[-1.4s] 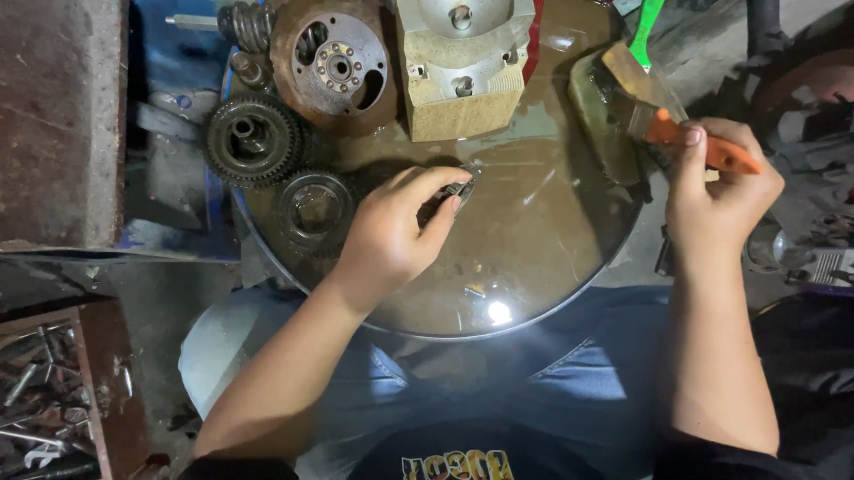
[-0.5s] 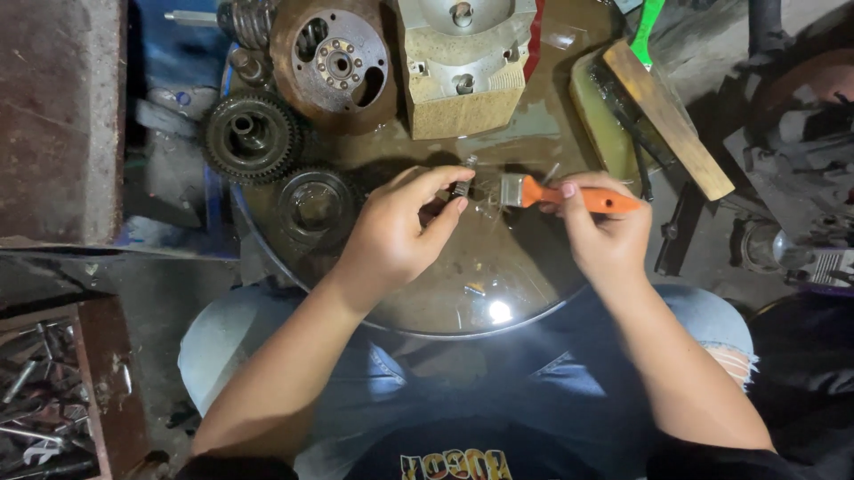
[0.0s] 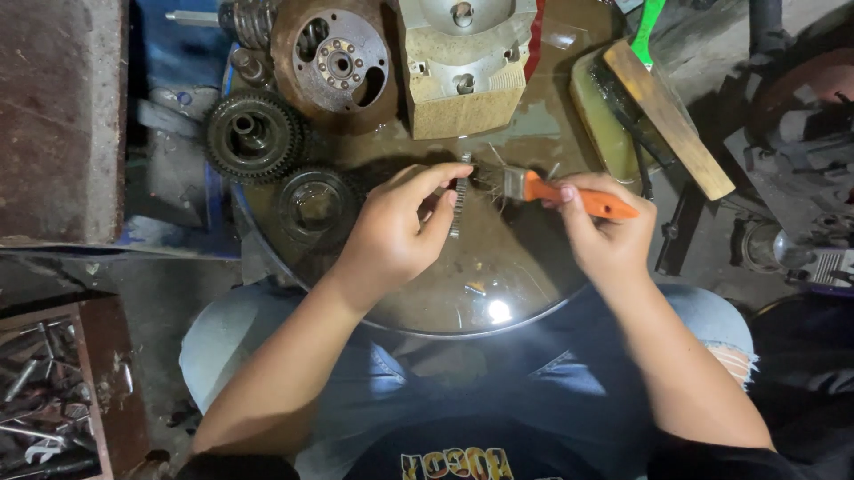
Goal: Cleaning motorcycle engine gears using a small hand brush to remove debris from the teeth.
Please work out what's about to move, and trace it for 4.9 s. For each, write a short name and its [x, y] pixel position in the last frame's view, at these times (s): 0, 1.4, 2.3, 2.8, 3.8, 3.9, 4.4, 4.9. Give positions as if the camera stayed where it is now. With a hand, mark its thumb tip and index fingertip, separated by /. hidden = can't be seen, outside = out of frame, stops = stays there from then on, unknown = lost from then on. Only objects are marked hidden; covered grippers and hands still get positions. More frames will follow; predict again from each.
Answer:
small steel ring gear: [459, 195] [446, 176] [447, 179] [450, 173] [448, 179] stops
orange-handled paintbrush: [550, 192] [567, 186] [525, 207] [504, 224] [545, 195] [534, 199] [514, 219] [530, 204]
left hand: [453, 195]/[467, 169] [437, 173]/[439, 158] [436, 178]/[438, 158] [427, 173]/[430, 156] [440, 178]/[433, 163] [439, 177]/[431, 161] [439, 175]/[430, 160] [442, 176]/[437, 158]
right hand: [563, 185]/[556, 186] [587, 194]/[572, 182] [543, 215]/[530, 204] [517, 223]/[503, 217] [549, 211]/[542, 199] [539, 214]/[532, 205] [520, 231]/[515, 223] [531, 231]/[526, 215]

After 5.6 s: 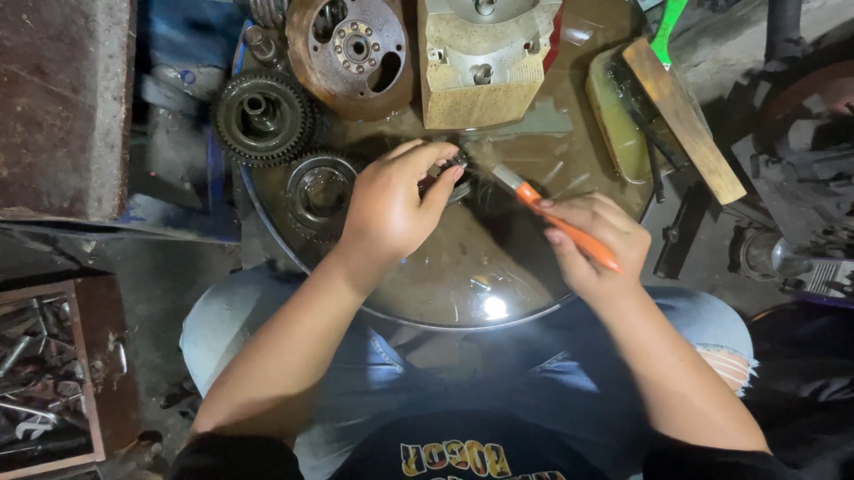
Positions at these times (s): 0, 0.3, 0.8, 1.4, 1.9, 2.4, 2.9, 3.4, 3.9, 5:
orange-handled paintbrush: [542, 205] [563, 187] [560, 191] [646, 143] [631, 156] [632, 172] stops
small black wire brush: [654, 125] [654, 125] [654, 125] hidden hidden hidden hidden [664, 130] [675, 112] [660, 125]
right hand: [549, 231]/[541, 214] [570, 207]/[566, 191] [562, 214]/[559, 197] [645, 152]/[638, 138] [642, 170]/[644, 143] [670, 161]/[669, 145] [665, 149]/[671, 136] [658, 137]/[661, 123] [702, 121]/[688, 138] [661, 141]/[659, 128]

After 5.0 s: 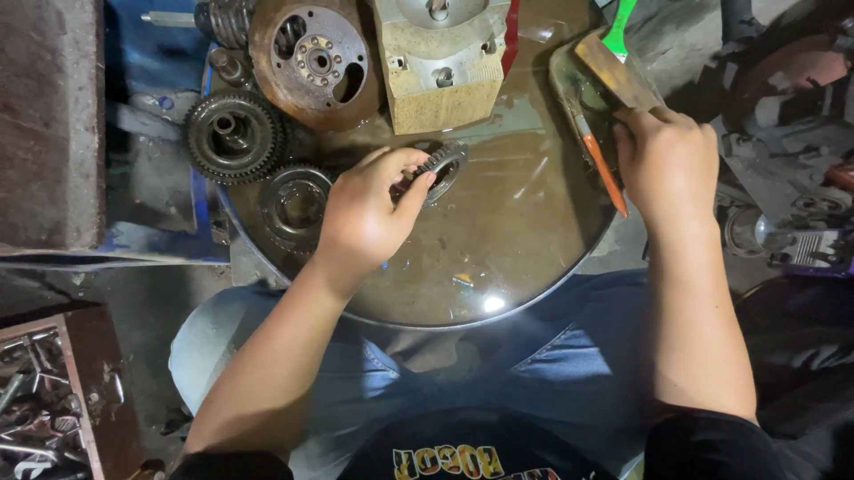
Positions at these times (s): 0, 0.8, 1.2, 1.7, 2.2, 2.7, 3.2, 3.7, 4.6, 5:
small black wire brush: [624, 113] [621, 124] [618, 100] [505, 160] [496, 155] [490, 166] [486, 162] [494, 149] [506, 164] [502, 165]
left hand: [428, 178]/[423, 161] [424, 177]/[419, 161] [421, 176]/[417, 160] [420, 176]/[417, 157] [412, 165]/[410, 148] [422, 164]/[416, 147] [424, 167]/[420, 150] [423, 166]/[419, 149] [457, 190]/[445, 165] [458, 186]/[441, 161]
right hand: [626, 128]/[623, 116] [634, 129]/[620, 116] [639, 98]/[618, 78] [507, 181]/[515, 173] [496, 165]/[503, 154] [471, 183]/[486, 175] [469, 177]/[489, 169] [475, 165]/[495, 156] [485, 185]/[494, 173] [477, 185]/[487, 174]

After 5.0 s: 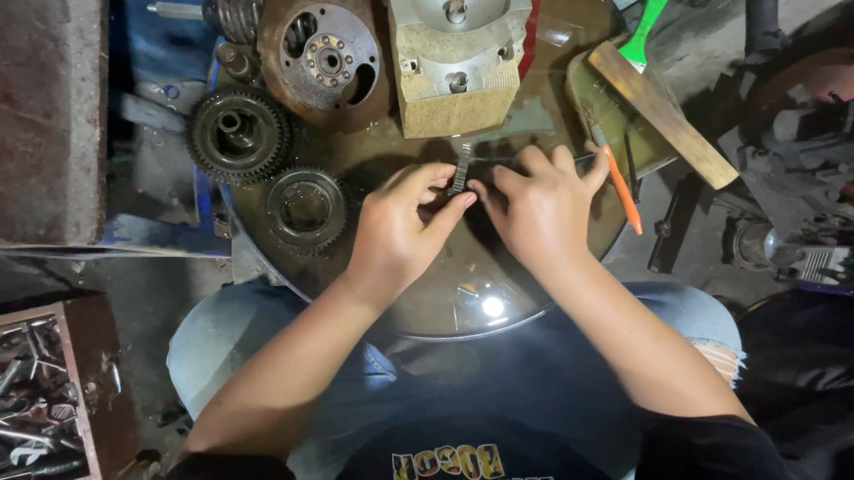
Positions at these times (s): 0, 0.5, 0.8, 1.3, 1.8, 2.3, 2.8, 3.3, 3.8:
small steel ring gear: [460, 173] [460, 171] [466, 173] [463, 173] [467, 175] [463, 181] [448, 180] [450, 167] [450, 156]
small black wire brush: [514, 173] [516, 181] [517, 184] [515, 183] [514, 179] [515, 176] [500, 185] [511, 171] [520, 160]
left hand: [469, 196]/[452, 169] [465, 195]/[447, 170] [475, 201]/[455, 174] [469, 200]/[451, 174] [472, 201]/[457, 174] [450, 183]/[442, 170] [424, 168]/[423, 156] [419, 162]/[415, 145] [414, 158]/[412, 140]
right hand: [487, 192]/[498, 182] [496, 195]/[499, 187] [499, 199]/[501, 190] [493, 193]/[492, 186] [489, 190]/[491, 180] [508, 188]/[512, 183] [479, 208]/[490, 201] [491, 191]/[505, 185] [511, 176]/[522, 174]

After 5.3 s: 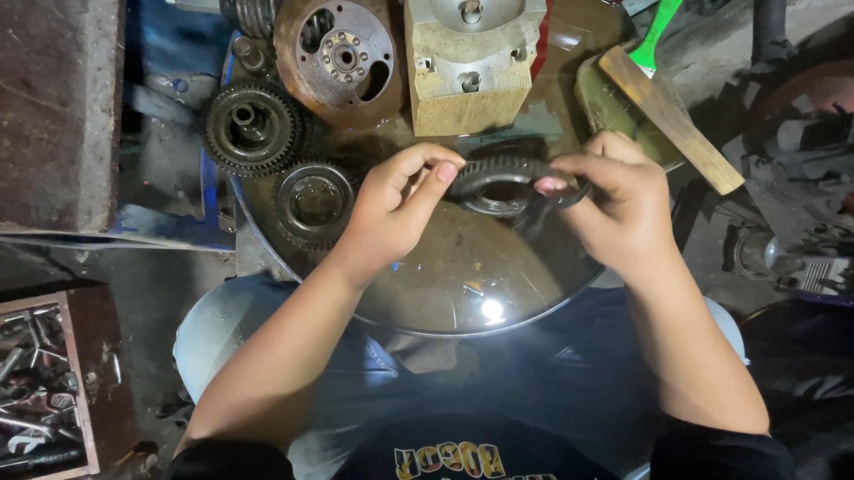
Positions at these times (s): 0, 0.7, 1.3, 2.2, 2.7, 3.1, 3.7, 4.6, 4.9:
small steel ring gear: [500, 185] [498, 205] [463, 275] [477, 261] [473, 224] [444, 198] [436, 194] [437, 197] [447, 200]
small black wire brush: [568, 197] [548, 230] [523, 294] [528, 282] [548, 235] [548, 219] [495, 216] [521, 181] [514, 190]
left hand: [447, 169]/[460, 166] [438, 161]/[456, 148] [471, 262]/[517, 254] [471, 275]/[528, 237] [464, 225]/[511, 212] [396, 163]/[479, 153] [425, 212]/[471, 150] [418, 182]/[468, 149] [436, 190]/[478, 156]
right hand: [541, 184]/[549, 172] [520, 215]/[530, 198] [484, 287]/[482, 260] [490, 266]/[487, 248] [510, 240]/[521, 205] [537, 221]/[533, 217] [484, 231]/[487, 215] [507, 200]/[513, 193] [498, 210]/[503, 204]

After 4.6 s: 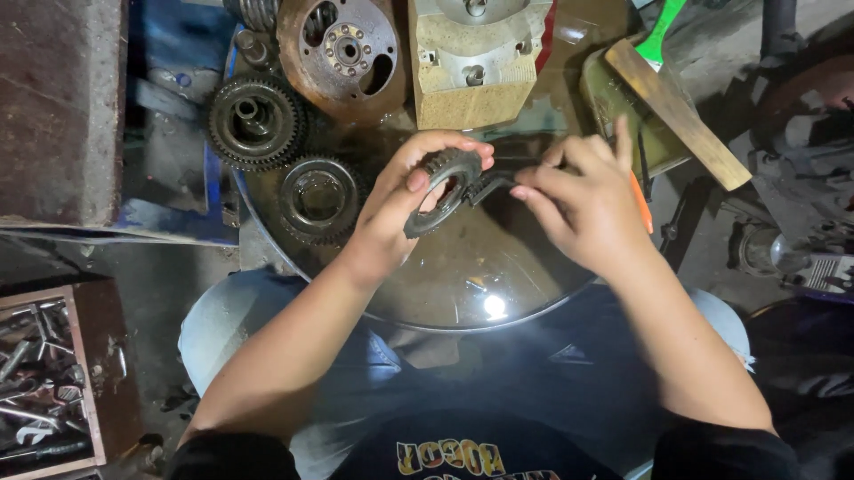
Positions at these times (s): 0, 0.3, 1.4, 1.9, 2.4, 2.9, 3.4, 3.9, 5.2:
small steel ring gear: [442, 192] [451, 195] [451, 195] [450, 196] [470, 210] [470, 214] [474, 213] [474, 211] [459, 188]
small black wire brush: [526, 177] [518, 186] [527, 183] [535, 172] [520, 201] [527, 211] [521, 217] [528, 198] [533, 175]
left hand: [422, 177]/[473, 144] [440, 185]/[483, 151] [425, 174]/[476, 147] [411, 160]/[476, 149] [453, 182]/[501, 170] [423, 175]/[502, 175] [438, 191]/[509, 176] [444, 192]/[511, 179] [455, 194]/[486, 161]
right hand: [512, 196]/[517, 189] [502, 206]/[507, 200] [504, 205]/[518, 196] [517, 190]/[532, 186] [497, 217]/[513, 213] [487, 230]/[501, 226] [485, 238]/[501, 235] [502, 222]/[518, 223] [516, 191]/[528, 192]

